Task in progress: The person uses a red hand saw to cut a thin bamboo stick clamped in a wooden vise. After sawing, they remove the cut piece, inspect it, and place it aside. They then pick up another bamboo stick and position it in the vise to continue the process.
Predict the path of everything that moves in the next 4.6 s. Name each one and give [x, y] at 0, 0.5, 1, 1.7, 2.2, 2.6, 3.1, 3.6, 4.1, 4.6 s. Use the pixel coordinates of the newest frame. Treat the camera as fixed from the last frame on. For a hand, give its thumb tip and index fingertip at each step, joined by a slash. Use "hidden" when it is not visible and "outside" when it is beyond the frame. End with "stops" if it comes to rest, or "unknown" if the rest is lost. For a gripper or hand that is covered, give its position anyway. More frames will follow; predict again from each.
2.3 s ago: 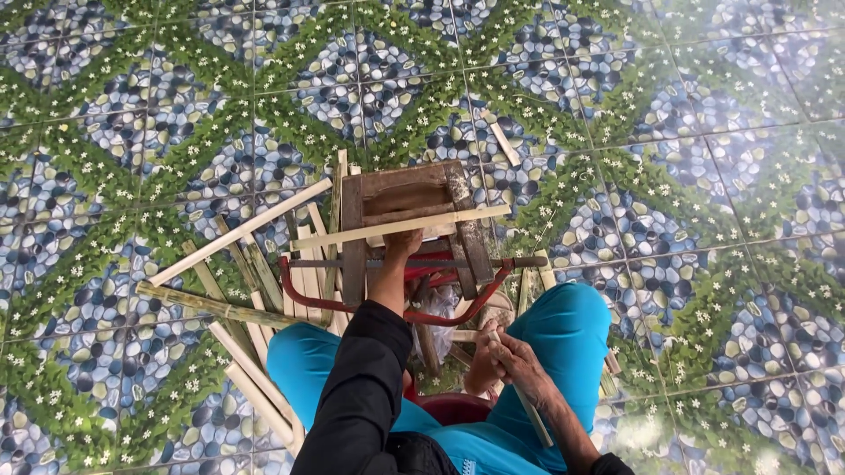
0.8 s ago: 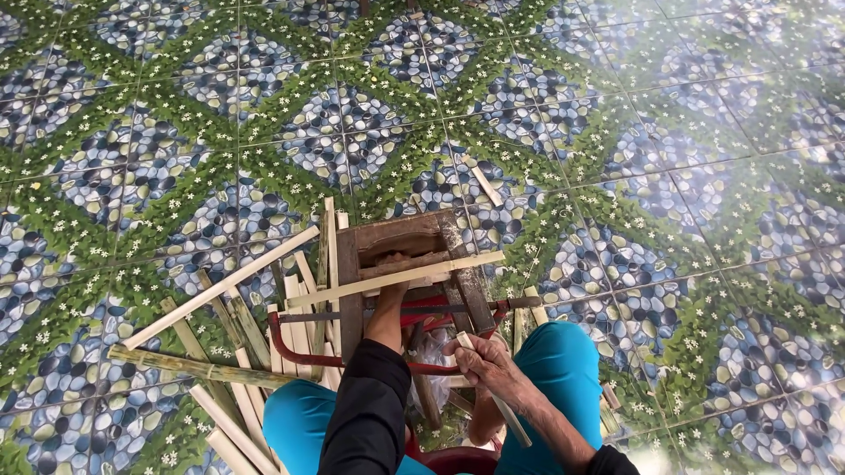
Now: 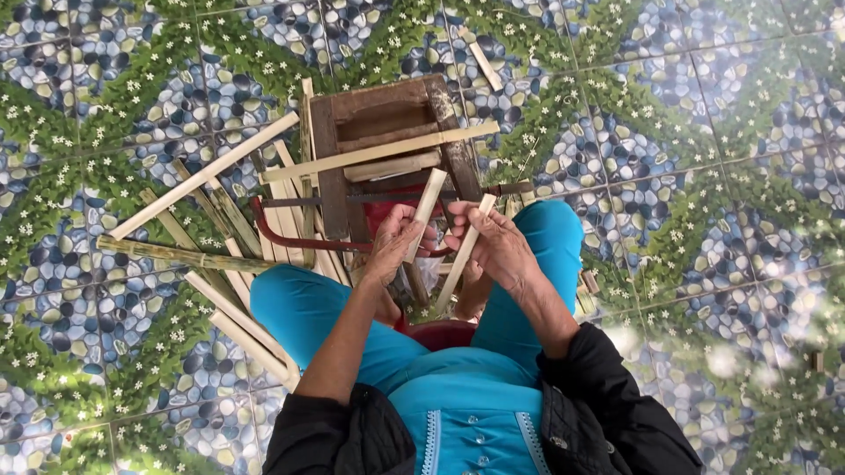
longer narrow bamboo strip: [463, 253] [454, 230] [443, 233] [444, 221] [444, 221] [443, 225] [454, 221] [457, 209] [502, 226] [557, 250]
shorter green-backed bamboo strip: [424, 214] [445, 240] [441, 242] [441, 229] [442, 230] [439, 233] [450, 229] [453, 214] [504, 231] [567, 256]
left hand: [422, 220]/[420, 217] [439, 242]/[438, 241] [438, 237]/[446, 237] [437, 228]/[454, 240] [439, 235]/[455, 242] [438, 239]/[451, 247] [447, 242]/[457, 252] [439, 234]/[440, 242] [413, 237]/[446, 232] [434, 282]/[443, 285]
right hand: [468, 207]/[450, 207] [460, 185]/[435, 185] [441, 203]/[434, 185] [429, 216]/[432, 191] [428, 223]/[434, 198] [423, 226]/[428, 203] [436, 220]/[443, 200] [450, 211]/[445, 204] [503, 225]/[491, 217] [576, 245]/[564, 244]

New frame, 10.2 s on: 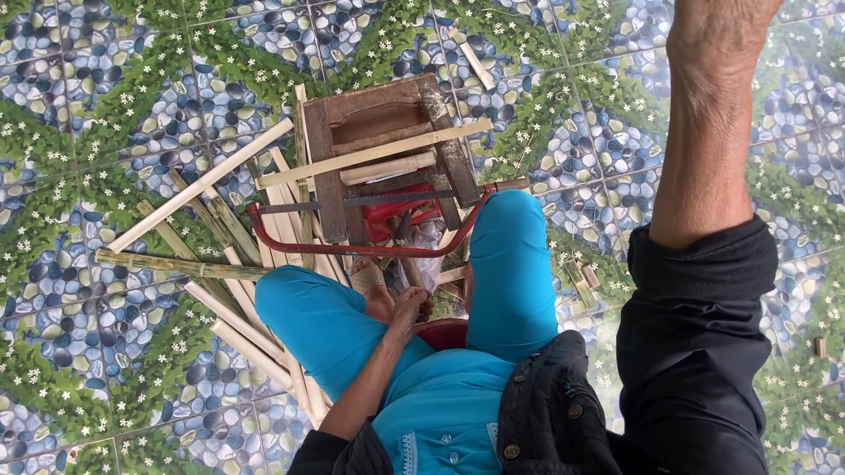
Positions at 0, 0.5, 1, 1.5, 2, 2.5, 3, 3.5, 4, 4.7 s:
longer narrow bamboo strip: hidden hidden [588, 55] [482, 218] [479, 216] [475, 220] [621, 106] [477, 180] [479, 183] [486, 191]
shorter green-backed bamboo strip: hidden hidden [579, 55] [471, 227] [471, 225] [474, 222] [625, 108] [481, 179] [484, 182] [491, 189]
left hand: [426, 293]/[430, 294] [426, 294]/[430, 296] [433, 298]/[439, 298] [450, 257]/[479, 257] [463, 253]/[478, 252] [460, 250]/[460, 248] [423, 253]/[434, 252] [438, 278]/[446, 282] [438, 294]/[444, 297] [454, 323]/[456, 318]

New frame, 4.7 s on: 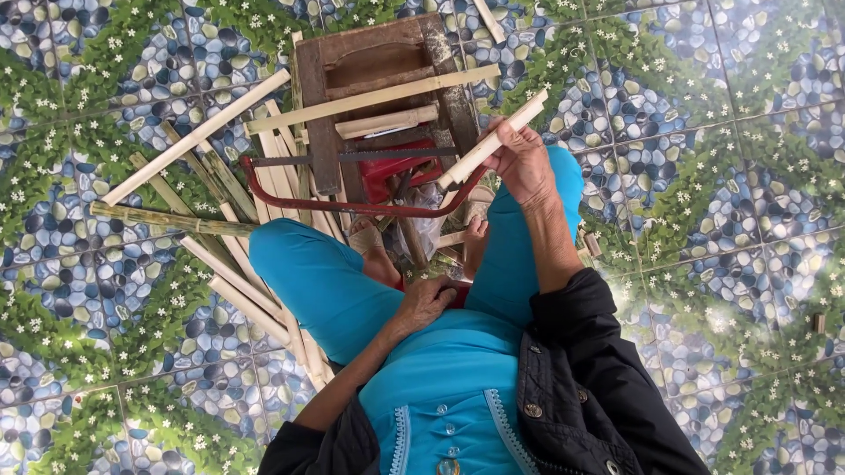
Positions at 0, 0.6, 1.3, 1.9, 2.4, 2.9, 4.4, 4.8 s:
longer narrow bamboo strip: [491, 142] [605, 189] [562, 169] [565, 128] [558, 159] [568, 158] [413, 116] [401, 112]
shorter green-backed bamboo strip: [496, 141] [603, 193] [564, 172] [565, 131] [558, 162] [568, 160] [420, 125] [408, 125]
left hand: [452, 282]/[455, 278] [440, 285]/[445, 288] [435, 270]/[439, 273] [433, 266]/[438, 268] [436, 263]/[439, 267] [437, 265]/[440, 269] [378, 135]/[375, 125] [352, 130]/[360, 122]
right hand: [501, 122]/[490, 127] [616, 165]/[603, 164] [566, 145]/[549, 149] [560, 141]/[561, 141] [556, 177]/[557, 181] [559, 167]/[558, 172] [407, 112]/[401, 112] [396, 114]/[393, 115]

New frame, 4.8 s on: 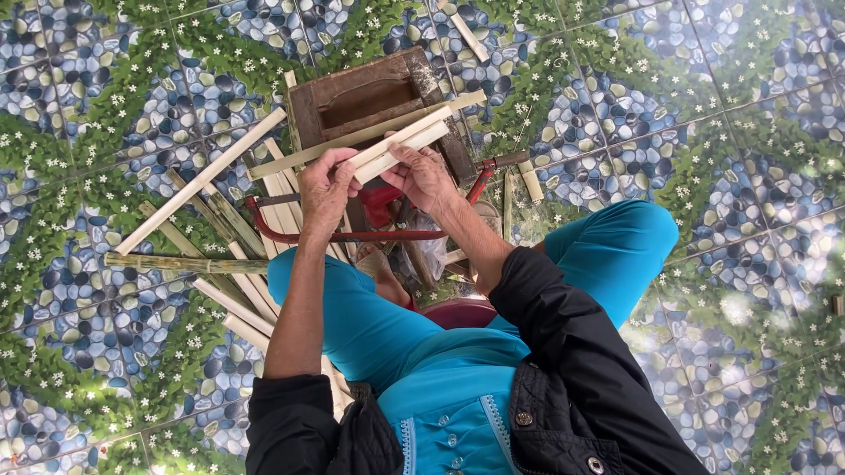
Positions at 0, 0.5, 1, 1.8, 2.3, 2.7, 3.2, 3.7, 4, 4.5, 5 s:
longer narrow bamboo strip: [393, 140] [329, 107] [280, 148] [285, 143] [291, 129] [309, 71] [323, 69] [348, 77] [346, 86] [346, 90] [349, 92]
shorter green-backed bamboo strip: [401, 152] [421, 81] [364, 65] [363, 85] [360, 78] [356, 79] [389, 87] [368, 45] [363, 72] [355, 78] [357, 81]
left hand: [348, 162]/[355, 154] [281, 147]/[284, 138] [239, 196]/[240, 184] [243, 186]/[244, 177] [246, 168]/[248, 158] [262, 98]/[266, 90] [278, 87]/[281, 79] [311, 90]/[317, 82] [311, 90]/[319, 83] [309, 96]/[316, 88] [314, 100]/[320, 93]
right hand: [389, 143]/[386, 143] [409, 67]/[399, 83] [374, 62]/[346, 52] [367, 101]/[339, 82] [376, 81]/[344, 70] [385, 91]/[377, 73] [423, 96]/[413, 77] [402, 69]/[398, 45] [399, 81]/[395, 60] [391, 82]/[384, 64] [395, 87]/[389, 65]

